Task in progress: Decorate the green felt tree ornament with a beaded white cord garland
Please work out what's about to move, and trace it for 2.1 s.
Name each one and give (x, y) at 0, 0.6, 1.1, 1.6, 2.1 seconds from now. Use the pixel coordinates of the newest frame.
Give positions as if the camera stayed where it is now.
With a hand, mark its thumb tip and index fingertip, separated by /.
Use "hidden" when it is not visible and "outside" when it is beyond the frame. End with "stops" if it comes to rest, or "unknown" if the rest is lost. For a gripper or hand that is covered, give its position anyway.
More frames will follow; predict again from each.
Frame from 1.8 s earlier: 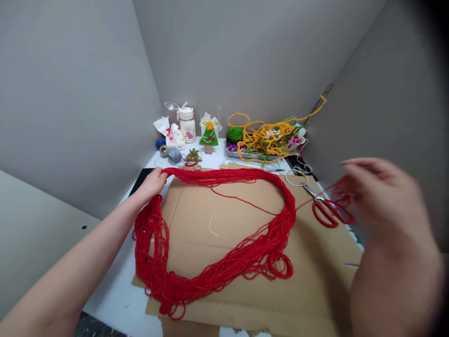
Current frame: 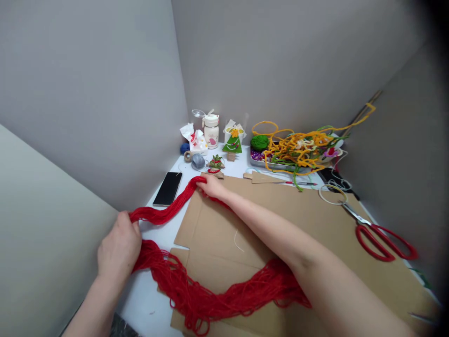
red yarn skein: (207, 267) (220, 266) (236, 256) (252, 260) (257, 265)
left hand: (138, 220)/(132, 219) (207, 230)/(208, 217) (223, 218)/(225, 212) (237, 215)/(238, 202) (253, 292)/(256, 280)
right hand: (198, 183)/(199, 184) (252, 221)/(248, 194) (358, 255)/(358, 250) (283, 245)/(269, 236) (328, 300)/(325, 293)

